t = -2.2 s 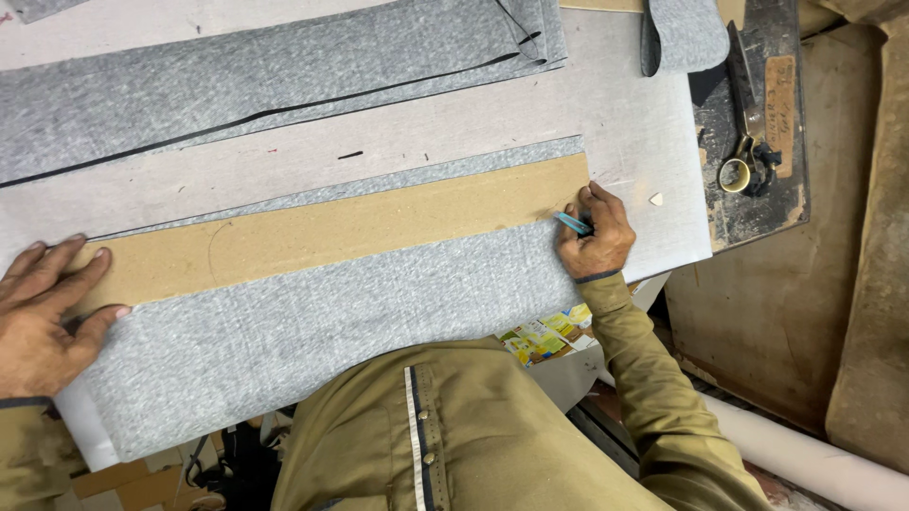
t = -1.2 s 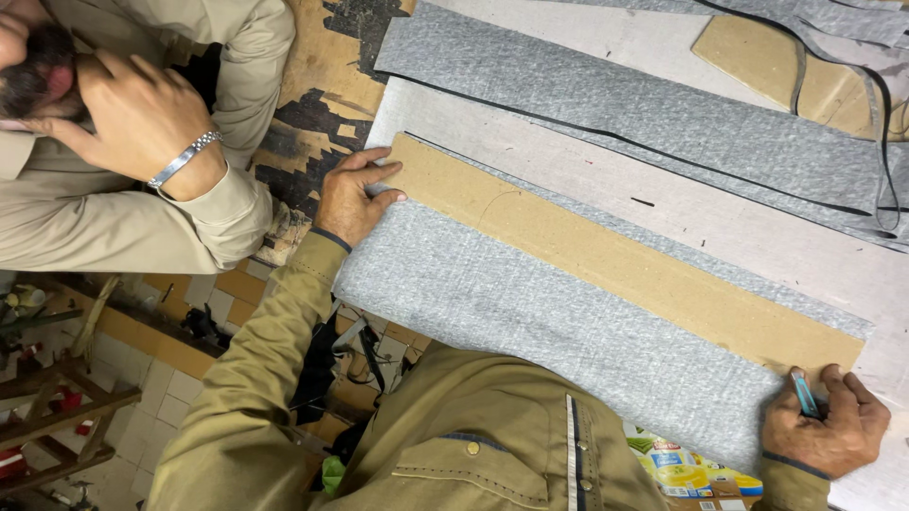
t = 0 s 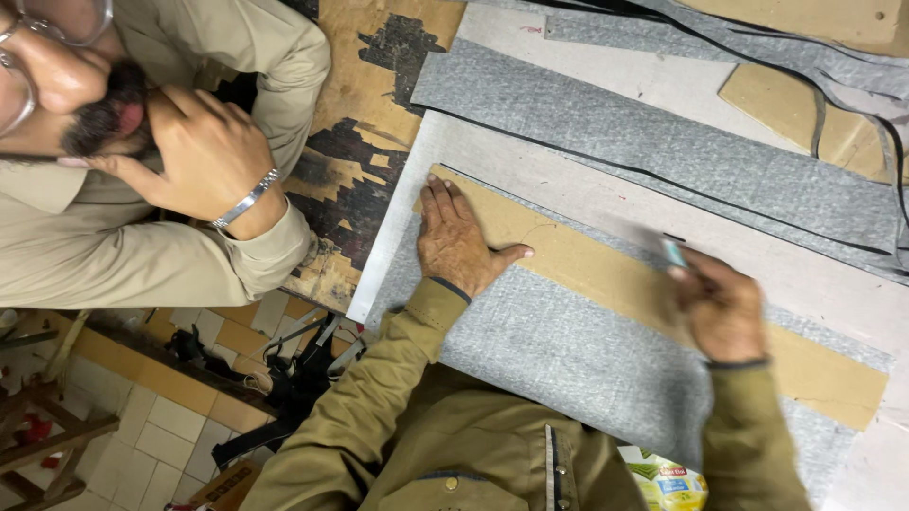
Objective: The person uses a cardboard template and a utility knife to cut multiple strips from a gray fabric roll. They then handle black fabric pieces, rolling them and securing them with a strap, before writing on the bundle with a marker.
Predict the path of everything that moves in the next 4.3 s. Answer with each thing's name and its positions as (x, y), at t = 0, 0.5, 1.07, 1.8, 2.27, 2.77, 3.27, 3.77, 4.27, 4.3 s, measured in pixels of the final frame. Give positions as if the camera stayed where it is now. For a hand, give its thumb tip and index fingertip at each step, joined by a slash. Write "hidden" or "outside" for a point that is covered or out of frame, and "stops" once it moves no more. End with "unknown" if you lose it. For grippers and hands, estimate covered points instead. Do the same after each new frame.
long cardboard template: (639, 288) (638, 289) (626, 287) (611, 287) (619, 290) (627, 286) stops
teal utility knife: (673, 254) hidden hidden hidden (818, 390) (741, 364) hidden hidden hidden hidden
left hand: (530, 253)/(444, 183) (511, 253)/(448, 184) (524, 255)/(452, 189) (630, 329)/(655, 298) (618, 317)/(647, 292) (473, 211)/(519, 226) (502, 217)/(517, 218) (513, 219)/(519, 210) (473, 213)/(511, 225) (475, 212)/(511, 225)
right hand: (677, 278)/(675, 259) (458, 178)/(459, 166) (651, 277)/(640, 261) (879, 390)/(866, 375) (823, 401)/(841, 374) (762, 390)/(753, 356) (527, 274)/(508, 248) (448, 241)/(435, 225) (519, 285)/(507, 255) (536, 295)/(525, 263)

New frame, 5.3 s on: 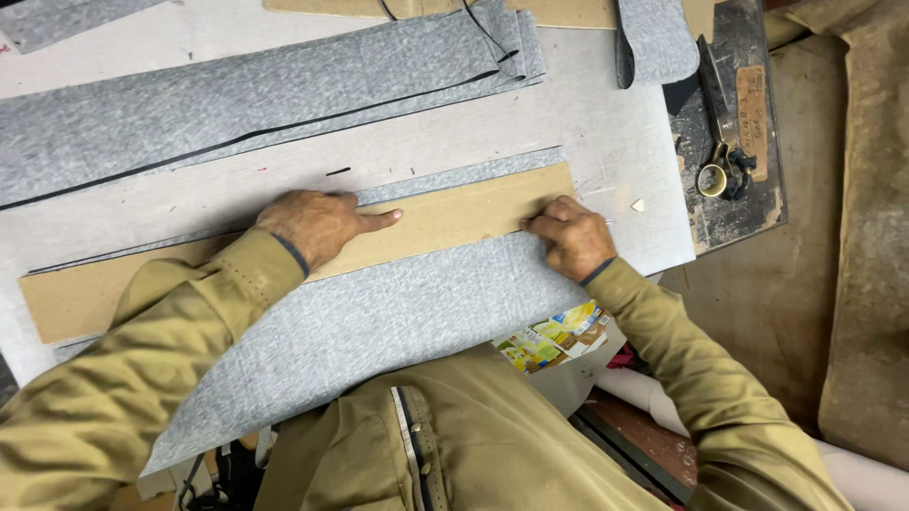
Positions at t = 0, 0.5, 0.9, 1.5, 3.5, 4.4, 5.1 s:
long cardboard template: (327, 246) (357, 240) (330, 300) (336, 313) stops
teal utility knife: hidden (602, 208) (586, 165) hidden (525, 7) (498, 50) (500, 60)
single gray fabric strip: hidden hidden (331, 240) (504, 263) (243, 96) hidden hidden
stack of gray fabric strips: (263, 102) (263, 102) (263, 102) (263, 102) (244, 109) stops
left hand: (367, 226)/(395, 221) (341, 230)/(397, 200) (395, 329)/(395, 262) (245, 296)/(237, 266) (269, 146)/(268, 119) stops
right hand: (554, 237)/(527, 227) (627, 212)/(608, 203) (569, 183)/(583, 172) (686, 204)/(685, 206) (500, 9)/(523, 12) (481, 53)/(494, 38) (482, 66)/(496, 49)

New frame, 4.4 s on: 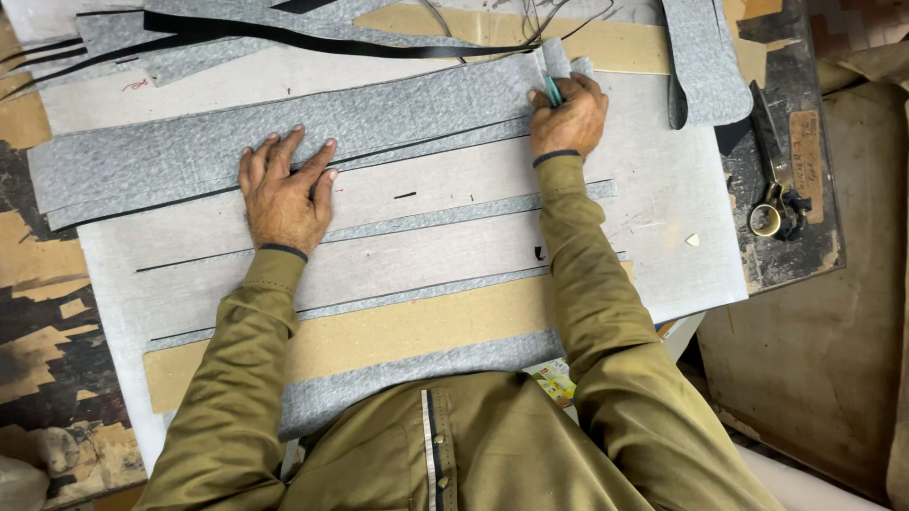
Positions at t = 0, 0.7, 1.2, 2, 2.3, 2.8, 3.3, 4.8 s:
teal utility knife: (552, 91) (554, 100) (560, 97) (574, 84) (571, 91) (470, 178) (465, 189) (462, 211)
stack of gray fabric strips: (320, 138) (319, 138) (313, 137) (306, 131) (306, 128) (295, 129) stops
left hand: (336, 171)/(336, 148) (334, 170)/(334, 146) (335, 165)/(334, 140) (336, 160)/(336, 136) (340, 159)/(339, 135) (340, 159)/(338, 137) (346, 159)/(339, 138) (398, 188)/(402, 172)
right hand: (536, 93)/(550, 80) (535, 104)/(551, 90) (529, 98)/(558, 85) (526, 87)/(559, 86) (534, 98)/(557, 91) (469, 178)/(465, 158) (460, 182)/(457, 164) (447, 196)/(457, 167)

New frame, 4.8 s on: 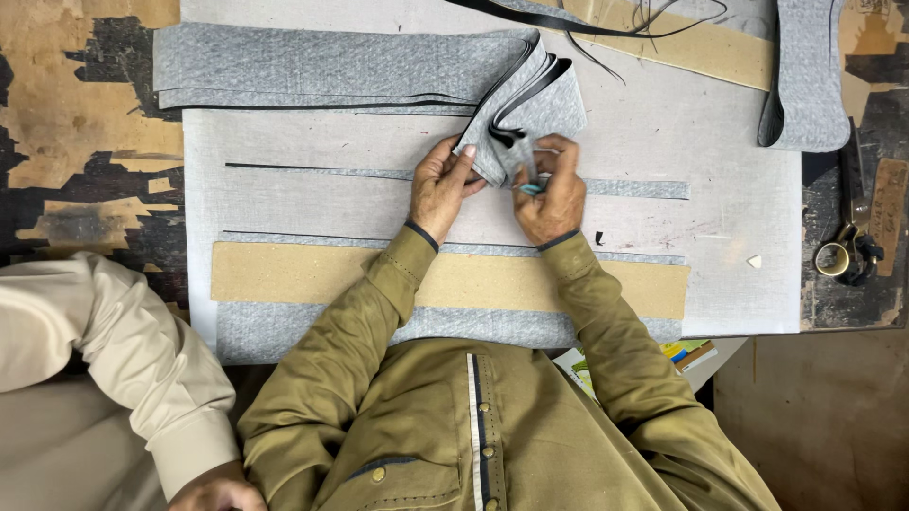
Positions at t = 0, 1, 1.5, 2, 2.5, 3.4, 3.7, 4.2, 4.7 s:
teal utility knife: (531, 187) (510, 179) (586, 131) (868, 141) (750, 131) (653, 124) stops
stack of gray fabric strips: (398, 71) (400, 71) (389, 62) (570, 93) (558, 121) (460, 110) (855, 197) outside outside
left hand: (475, 152)/(480, 138) (480, 158)/(487, 150) (480, 150)/(482, 117) (435, 150)/(446, 92) (421, 175)/(417, 129) (409, 177)/(391, 146) (411, 182)/(394, 143) (698, 470)/(733, 473) (654, 442)/(674, 438)
right hand: (521, 168)/(540, 140) (506, 169)/(514, 144) (577, 129)/(600, 87) (826, 112)/(844, 91) (701, 119)/(761, 74) (530, 136)/(541, 124) (846, 229)/(860, 175) outside (735, 182)/(749, 148)

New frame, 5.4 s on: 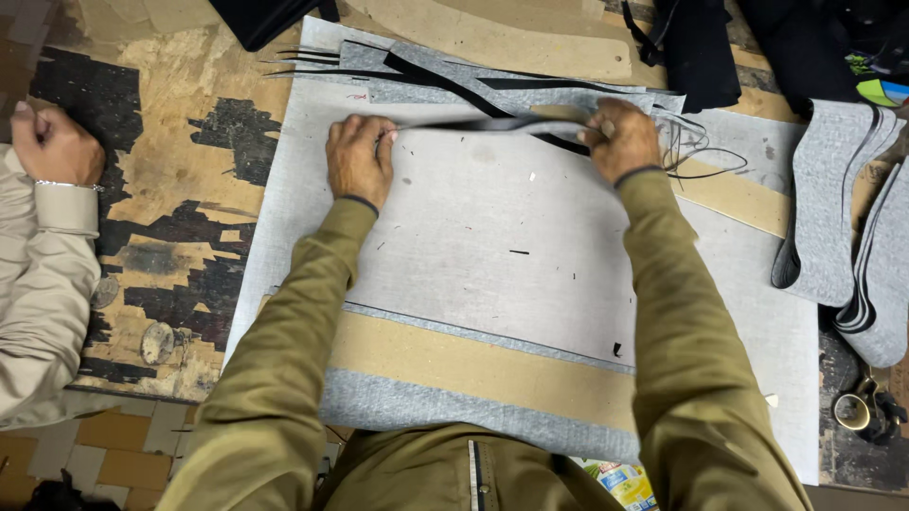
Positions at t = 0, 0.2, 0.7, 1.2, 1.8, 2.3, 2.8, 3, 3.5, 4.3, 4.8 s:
long cardboard template: (476, 369) (476, 369) (476, 369) (476, 369) (476, 369) (476, 369) (476, 369) (476, 369) (487, 367) (521, 162) (521, 162)
gray fabric sheet: (462, 410) (462, 410) (462, 410) (462, 410) (462, 410) (462, 410) (462, 410) (462, 410) (462, 410) (448, 377) (472, 374)
thin gray fabric offcut: (490, 125) (455, 108) (448, 124) hidden hidden hidden hidden hidden hidden hidden hidden
bunch of gray and black fabric scraps: (476, 85) (490, 84) (491, 102) (513, 260) (385, 405) outside (592, 474) hidden hidden hidden hidden
left hand: (396, 144)/(393, 137) (400, 138)/(385, 107) (415, 145)/(372, 85) (531, 329)/(464, 180) (451, 420)/(454, 369) outside/(582, 446) (441, 402)/(454, 367) (362, 375)/(361, 323) (346, 366)/(297, 294) (322, 332)/(274, 271) (293, 332)/(263, 288)
right hand: (576, 129)/(586, 123) (518, 115)/(547, 62) (497, 130)/(514, 98) (511, 268)/(478, 226) (488, 471)/(497, 355) outside (569, 467)/(610, 465) (659, 478)/(693, 483) (539, 409)/(552, 352) (548, 356)/(584, 260) (663, 406)/(675, 390)

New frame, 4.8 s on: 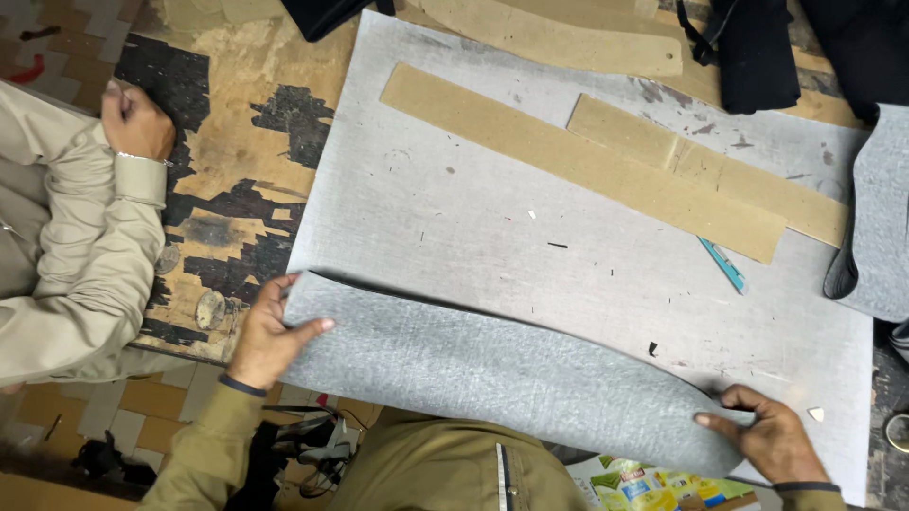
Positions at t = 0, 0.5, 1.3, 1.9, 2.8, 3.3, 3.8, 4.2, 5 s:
gray fabric sheet: (504, 372) (545, 200) (556, 201) (525, 262) (477, 239) (378, 171) (331, 144) (297, 124) (297, 124)
black fabric roll with strap: (756, 54) (756, 54) (756, 54) (756, 54) (756, 54) (756, 54) (756, 54) (756, 54) outside
left hand: (332, 316)/(306, 272) (372, 82)/(351, 74) (380, 169)/(376, 145) (466, 268)/(455, 199) (459, 249)/(455, 233) (365, 176)/(362, 153) unknown
right hand: (702, 421)/(716, 407) (782, 188)/(817, 177) (743, 295)/(759, 289) (641, 356)/(648, 338) (467, 293)/(483, 261) (562, 283)/(597, 258) (559, 284)/(597, 259) (668, 142)/(723, 103) (681, 82)/outside

